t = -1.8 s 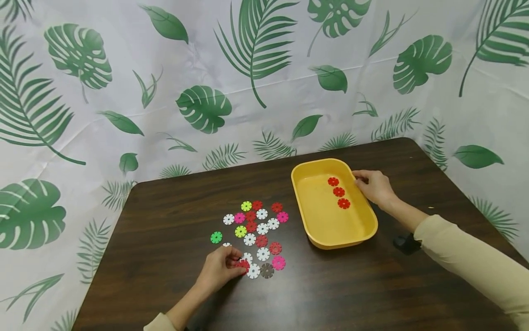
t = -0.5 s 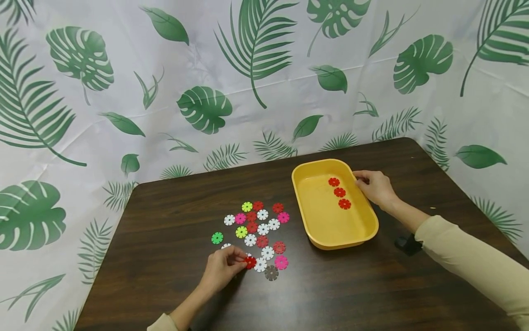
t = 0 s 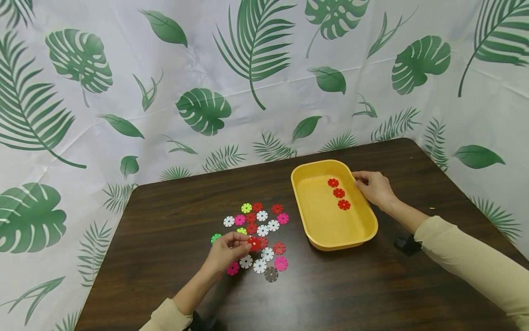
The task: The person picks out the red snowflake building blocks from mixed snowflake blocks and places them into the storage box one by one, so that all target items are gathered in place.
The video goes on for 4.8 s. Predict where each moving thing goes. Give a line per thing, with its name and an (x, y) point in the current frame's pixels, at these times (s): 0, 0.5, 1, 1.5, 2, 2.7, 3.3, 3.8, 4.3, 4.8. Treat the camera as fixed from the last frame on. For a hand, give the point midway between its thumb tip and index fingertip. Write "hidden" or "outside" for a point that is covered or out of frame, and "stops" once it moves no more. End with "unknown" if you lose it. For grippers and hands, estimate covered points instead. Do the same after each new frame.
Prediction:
red snowflake block: (255, 244) (284, 214) (334, 199) (349, 210) (349, 215) stops
left hand: (253, 243) (284, 214) (334, 199) (348, 208) (349, 213) (349, 215) (348, 214) (344, 202) (302, 192) (273, 192)

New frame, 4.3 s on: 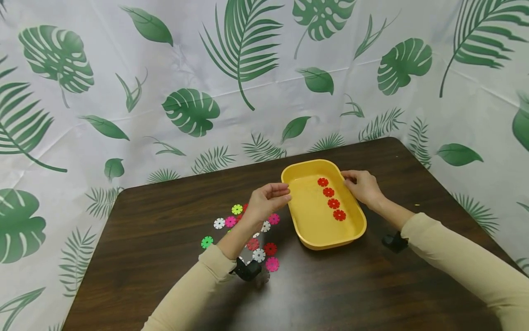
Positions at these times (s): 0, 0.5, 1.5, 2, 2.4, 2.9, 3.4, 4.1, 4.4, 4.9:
left hand: (292, 192) (264, 193) (249, 201) (249, 205) stops

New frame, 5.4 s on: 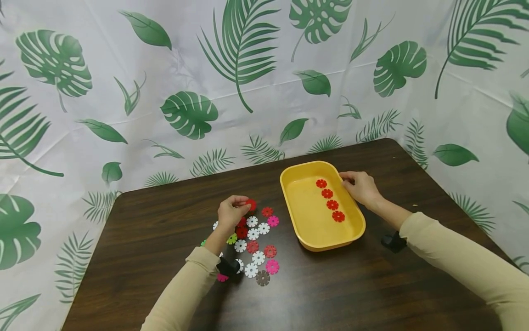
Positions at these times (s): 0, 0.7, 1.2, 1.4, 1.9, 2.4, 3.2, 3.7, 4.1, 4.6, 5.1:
red snowflake block: (251, 205) (277, 197) (316, 204) (327, 210) (340, 222) (341, 228) (347, 231) stops
left hand: (252, 203) (278, 195) (316, 201) (327, 206) (341, 218) (344, 225) (346, 228) (346, 224) (348, 221) (336, 213) (292, 199)

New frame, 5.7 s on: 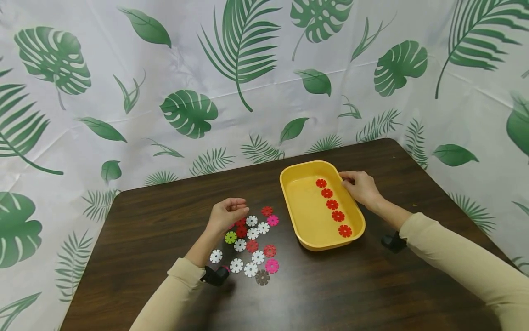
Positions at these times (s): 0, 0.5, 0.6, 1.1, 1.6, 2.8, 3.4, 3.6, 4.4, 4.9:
red snowflake block: (241, 222) (241, 222) (241, 222) (241, 222) (240, 221) (243, 215) (271, 190) (292, 181) (315, 177) (311, 183)
left hand: (249, 206) (240, 218) (240, 219) (241, 221) (243, 221) (244, 215) (271, 189) (291, 179) (316, 175) (311, 183)

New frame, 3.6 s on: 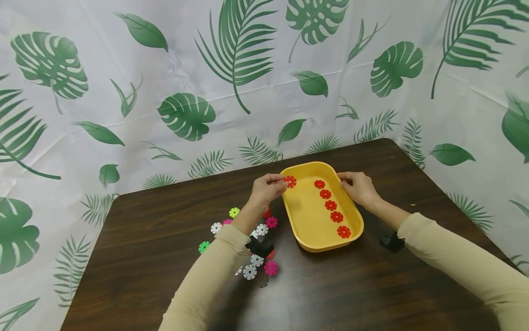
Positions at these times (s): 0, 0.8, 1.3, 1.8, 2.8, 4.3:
red snowflake block: (290, 182) (313, 178) (310, 184) stops
left hand: (289, 181) (314, 177) (310, 184) (305, 185) (306, 176) (253, 215)

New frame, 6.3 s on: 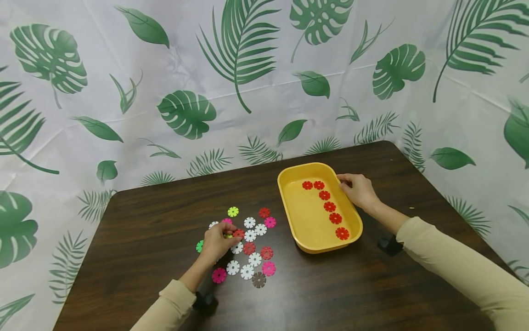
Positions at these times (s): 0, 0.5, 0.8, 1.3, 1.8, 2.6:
red snowflake block: (239, 234) (239, 234) (238, 233) (241, 234) (242, 227) (292, 191)
left hand: (241, 235) (241, 234) (241, 234) (242, 234) (244, 225) (293, 190)

